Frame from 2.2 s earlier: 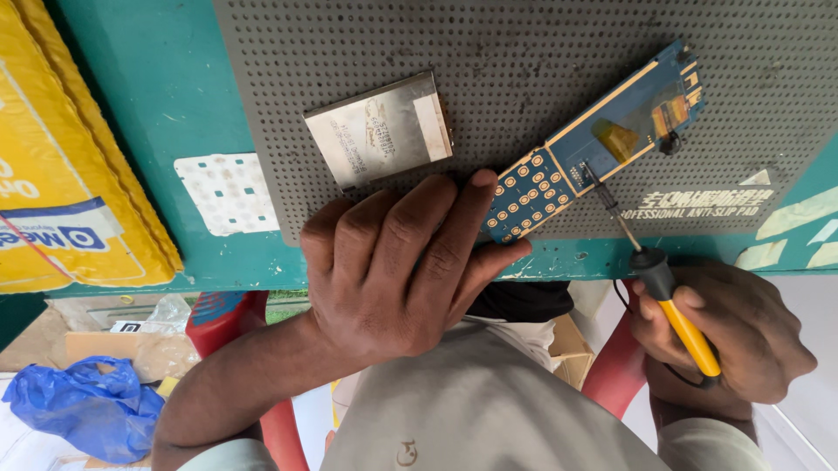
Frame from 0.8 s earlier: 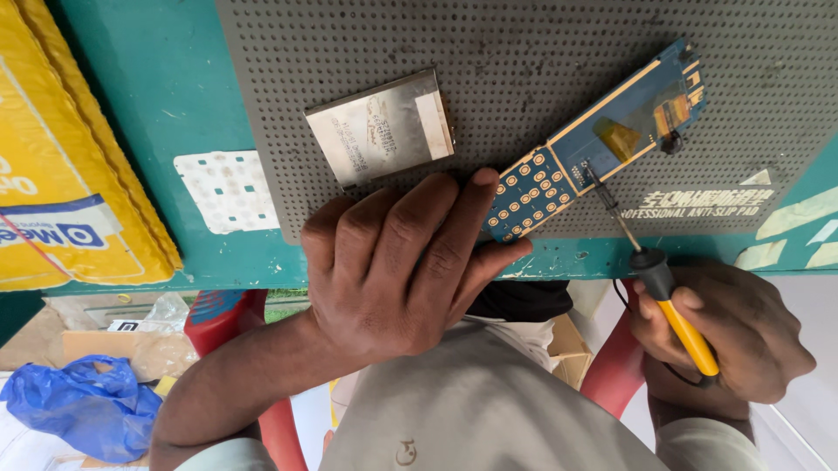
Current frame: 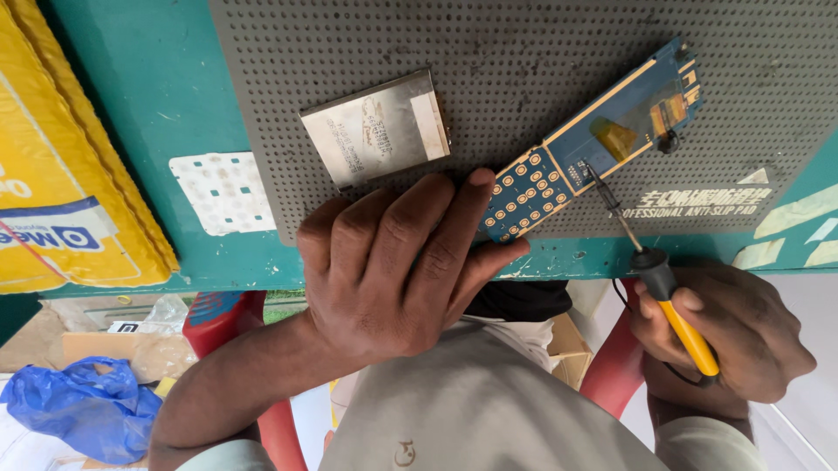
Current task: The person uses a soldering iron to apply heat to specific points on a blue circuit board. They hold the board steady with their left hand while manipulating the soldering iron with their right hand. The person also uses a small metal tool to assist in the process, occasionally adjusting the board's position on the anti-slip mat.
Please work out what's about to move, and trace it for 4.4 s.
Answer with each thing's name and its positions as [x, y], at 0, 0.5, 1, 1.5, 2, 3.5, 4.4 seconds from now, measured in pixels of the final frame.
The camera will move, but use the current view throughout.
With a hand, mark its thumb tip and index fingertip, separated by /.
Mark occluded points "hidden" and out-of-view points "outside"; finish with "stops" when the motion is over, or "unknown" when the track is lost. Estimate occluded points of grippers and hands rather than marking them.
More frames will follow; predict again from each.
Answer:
right hand: [647, 291]/[685, 288] [647, 291]/[682, 288] [641, 293]/[679, 288] [639, 291]/[673, 294] [640, 295]/[674, 297] [637, 297]/[671, 299] [633, 298]/[667, 304]

